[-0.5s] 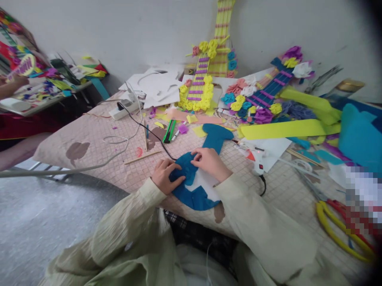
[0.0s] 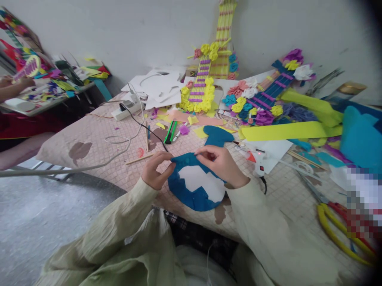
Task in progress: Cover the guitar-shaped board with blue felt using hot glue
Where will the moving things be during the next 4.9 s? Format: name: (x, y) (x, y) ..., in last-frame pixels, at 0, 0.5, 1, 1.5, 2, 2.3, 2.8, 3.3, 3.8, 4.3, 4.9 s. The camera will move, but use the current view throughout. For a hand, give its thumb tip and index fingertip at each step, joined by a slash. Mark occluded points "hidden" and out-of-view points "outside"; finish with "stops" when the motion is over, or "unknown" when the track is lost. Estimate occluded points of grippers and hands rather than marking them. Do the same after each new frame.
small blue felt piece: (186, 160) (186, 169) (187, 170) (188, 171) stops
left hand: (174, 165)/(175, 162) (181, 185)/(186, 183) (177, 189)/(183, 178) (179, 190)/(184, 178) (180, 193)/(184, 178) (180, 193)/(183, 178) (180, 194)/(183, 179) (183, 198)/(185, 178) (184, 204)/(186, 180) (187, 207)/(188, 182) (185, 207)/(188, 184)
right hand: (198, 157)/(195, 156) (192, 166)/(193, 166) (194, 167)/(195, 167) (195, 168)/(197, 168) (198, 167)/(200, 167) (196, 166)/(197, 164) (193, 167)/(193, 166) (191, 177)/(194, 166) (193, 171)/(194, 165) (194, 169)/(194, 165) (197, 165)/(194, 165)

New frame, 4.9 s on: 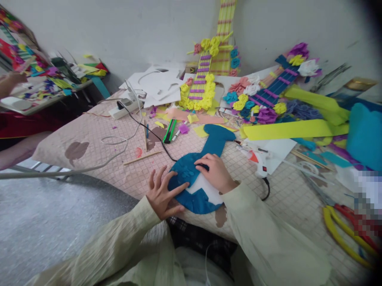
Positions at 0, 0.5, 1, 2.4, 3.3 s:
small blue felt piece: (189, 173) (189, 174) (190, 172) (210, 137) (207, 128)
white hot glue gun: (258, 156) (258, 156) (258, 156) (295, 135) (277, 155)
left hand: (185, 209)/(188, 185) (186, 207)/(188, 184) (185, 195)/(188, 180) (208, 132)/(207, 131) (209, 130)/(206, 130)

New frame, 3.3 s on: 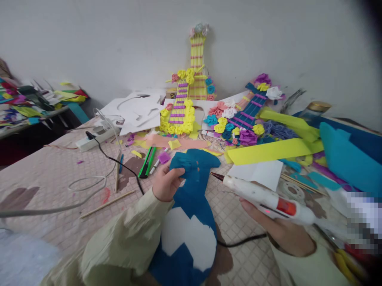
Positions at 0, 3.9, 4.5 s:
white hot glue gun: (269, 202) (263, 184) (250, 217)
left hand: (186, 170)/(183, 169) (187, 170)/(182, 168) (187, 184)/(180, 180)
right hand: (246, 205)/(240, 188) (245, 189)/(248, 196) (279, 214)/(277, 228)

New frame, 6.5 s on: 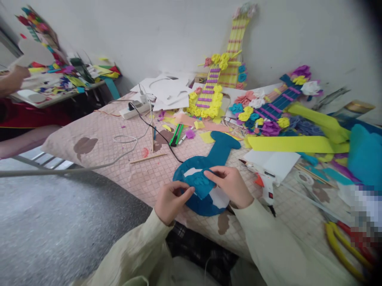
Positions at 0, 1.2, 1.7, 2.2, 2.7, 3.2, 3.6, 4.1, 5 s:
small blue felt piece: (200, 184) (193, 172) stops
left hand: (194, 189)/(191, 193) (187, 180)/(182, 186) (187, 189)/(193, 178) (186, 196)/(191, 182) (184, 196)/(189, 181) (184, 196)/(189, 181) (179, 183)/(182, 175) (183, 174)/(181, 170) (182, 177)/(184, 173)
right hand: (205, 172)/(206, 176) (200, 167)/(202, 170) (199, 168)/(202, 172) (198, 168)/(201, 172) (198, 168)/(201, 171) (199, 168)/(201, 167) (200, 168)/(201, 167) (200, 168)/(201, 166) (198, 166)/(199, 165)

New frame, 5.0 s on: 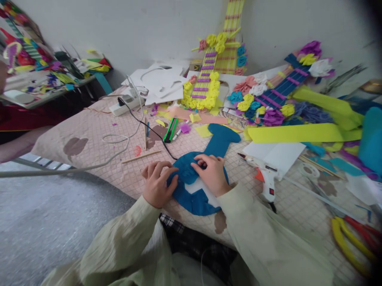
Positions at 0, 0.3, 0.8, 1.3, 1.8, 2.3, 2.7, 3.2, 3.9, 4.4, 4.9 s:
small blue felt piece: (188, 172) (188, 171) (187, 171) (188, 171) (188, 172) (187, 172) (187, 173) (186, 173) (187, 170) (197, 167) (197, 167)
left hand: (175, 176)/(178, 171) (175, 182)/(179, 176) (175, 184)/(181, 175) (178, 192)/(182, 178) (178, 193)/(183, 178) (177, 193)/(183, 178) (178, 193)/(182, 178) (177, 193)/(182, 178) (180, 191)/(183, 178) (185, 174)/(192, 171) (185, 176)/(193, 171)
right hand: (193, 163)/(194, 161) (194, 163)/(194, 162) (194, 165)/(194, 162) (195, 165)/(195, 162) (194, 165)/(193, 167) (189, 169)/(189, 165) (191, 173)/(185, 169) (192, 171)/(188, 167) (197, 168)/(194, 165) (262, 175)/(259, 178) (260, 178)/(272, 191)

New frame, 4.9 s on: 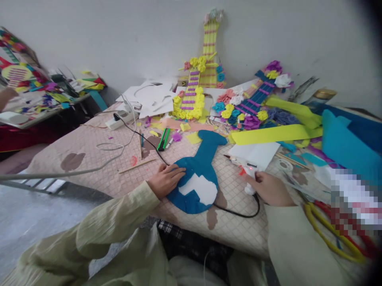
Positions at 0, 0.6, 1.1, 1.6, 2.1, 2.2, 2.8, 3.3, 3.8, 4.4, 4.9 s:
white hot glue gun: (246, 168) (264, 150) (253, 143) (248, 144) (244, 145) (244, 145) (247, 146) (238, 150) (234, 157) (231, 158) (234, 160)
left hand: (178, 179)/(186, 175) (179, 178)/(187, 174) (187, 170)/(191, 166) (191, 167)/(191, 168) (192, 167)/(191, 168) (191, 170)/(192, 169) (188, 179)/(193, 170) (188, 179)/(193, 169) (188, 179)/(193, 169) (191, 174)/(193, 171) (197, 175)/(193, 170)
right hand: (244, 175)/(255, 186) (257, 143)/(256, 147) (247, 146)/(246, 150) (241, 149)/(242, 152) (238, 151)/(239, 153) (239, 150)/(240, 153) (242, 152)/(238, 151) (230, 157)/(232, 161) (227, 164)/(232, 172) (224, 166)/(228, 169) (225, 167)/(229, 168)

